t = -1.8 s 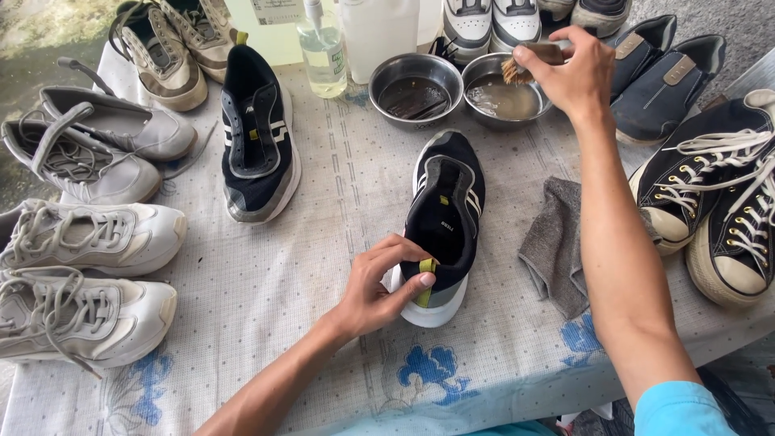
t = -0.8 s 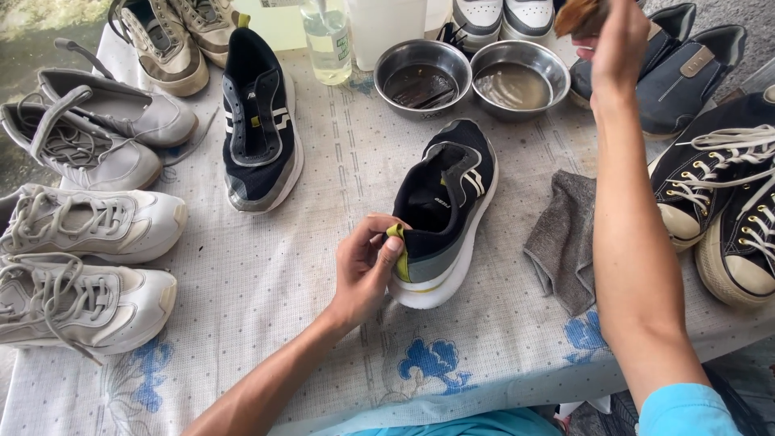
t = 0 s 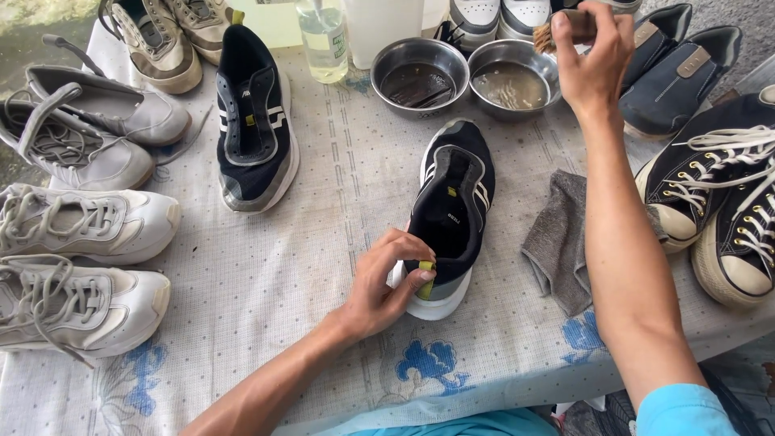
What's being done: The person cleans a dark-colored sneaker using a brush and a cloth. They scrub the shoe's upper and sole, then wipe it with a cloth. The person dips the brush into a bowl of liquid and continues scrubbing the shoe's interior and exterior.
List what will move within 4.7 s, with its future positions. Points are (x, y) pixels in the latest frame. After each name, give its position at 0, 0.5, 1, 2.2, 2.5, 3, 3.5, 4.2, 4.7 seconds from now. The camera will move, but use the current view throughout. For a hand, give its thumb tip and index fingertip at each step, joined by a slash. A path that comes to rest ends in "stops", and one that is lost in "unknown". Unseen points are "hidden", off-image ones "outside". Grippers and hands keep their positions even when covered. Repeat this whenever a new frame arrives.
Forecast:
black sneaker with white stripes and yellow heel tab: (449, 218) (454, 217) (456, 214) (450, 216) (442, 214) (432, 219) (441, 214) stops
wooden scrub brush: (566, 30) (543, 51) (535, 59) (564, 31) (582, 3) (534, 193) (491, 284) (505, 262) (502, 260)
left hand: (430, 270)/(430, 263) (425, 281)/(433, 274) (429, 287)/(431, 277) (421, 268)/(423, 263) (390, 242)/(390, 239) (428, 269)/(426, 263) (439, 273)/(439, 262) (441, 267)/(442, 264) (435, 268)/(437, 263)
right hand: (556, 18)/(571, 11) (525, 44)/(551, 32) (517, 59)/(544, 36) (549, 23)/(575, 10) outside (592, 163)/(531, 199) (461, 325)/(513, 260) (483, 288)/(533, 242) (485, 282)/(529, 232)

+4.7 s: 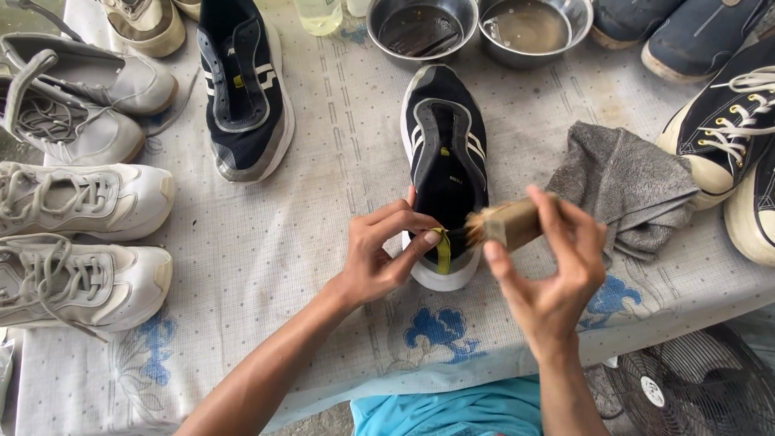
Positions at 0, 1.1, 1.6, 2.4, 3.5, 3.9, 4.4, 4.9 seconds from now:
black sneaker with white stripes and yellow heel tab: (444, 174) (451, 177) (454, 179) (447, 190) (454, 194) stops
wooden scrub brush: (510, 224) (517, 205) (489, 225) (510, 155) (513, 164) (531, 155) (495, 193) (538, 173)
left hand: (436, 234)/(439, 229) (423, 234)/(430, 233) (400, 226)/(409, 219) (383, 218)/(420, 171) (458, 170)/(471, 135) (457, 165)/(471, 168) (445, 169)/(466, 175) (464, 170)/(478, 170)
right hand: (490, 247)/(540, 193) (493, 241)/(535, 180) (478, 286)/(501, 203) (487, 203)/(521, 137) (492, 198)/(533, 132) (516, 194)/(550, 128) (479, 231)/(511, 168) (515, 205)/(560, 151)

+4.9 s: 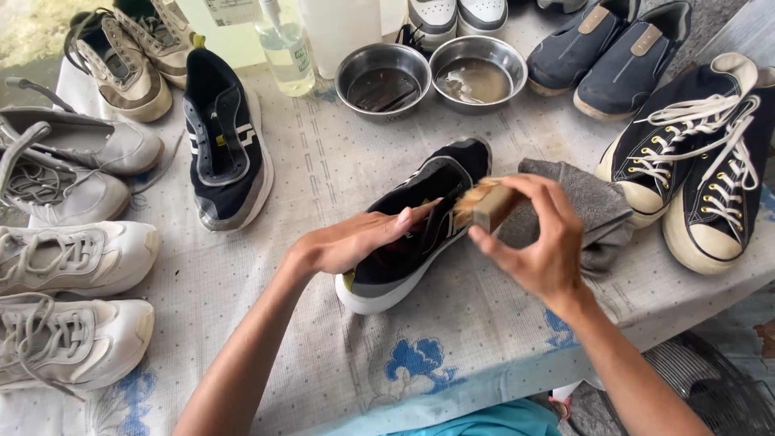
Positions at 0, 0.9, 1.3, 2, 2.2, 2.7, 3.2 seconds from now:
wooden scrub brush: (487, 205) (486, 181) (502, 184) (513, 184) (493, 199) (507, 183) (523, 155)
left hand: (410, 208)/(434, 206) (422, 212)/(440, 210) (417, 210)/(431, 220) (425, 233)/(429, 229) (424, 222)/(429, 227) (438, 234)/(440, 227) (439, 234)/(441, 228)
right hand: (469, 234)/(503, 184) (472, 200)/(496, 157) (483, 213)/(514, 161) (495, 220)/(522, 166) (479, 228)/(497, 177) (500, 217)/(509, 160) (502, 180)/(515, 138)

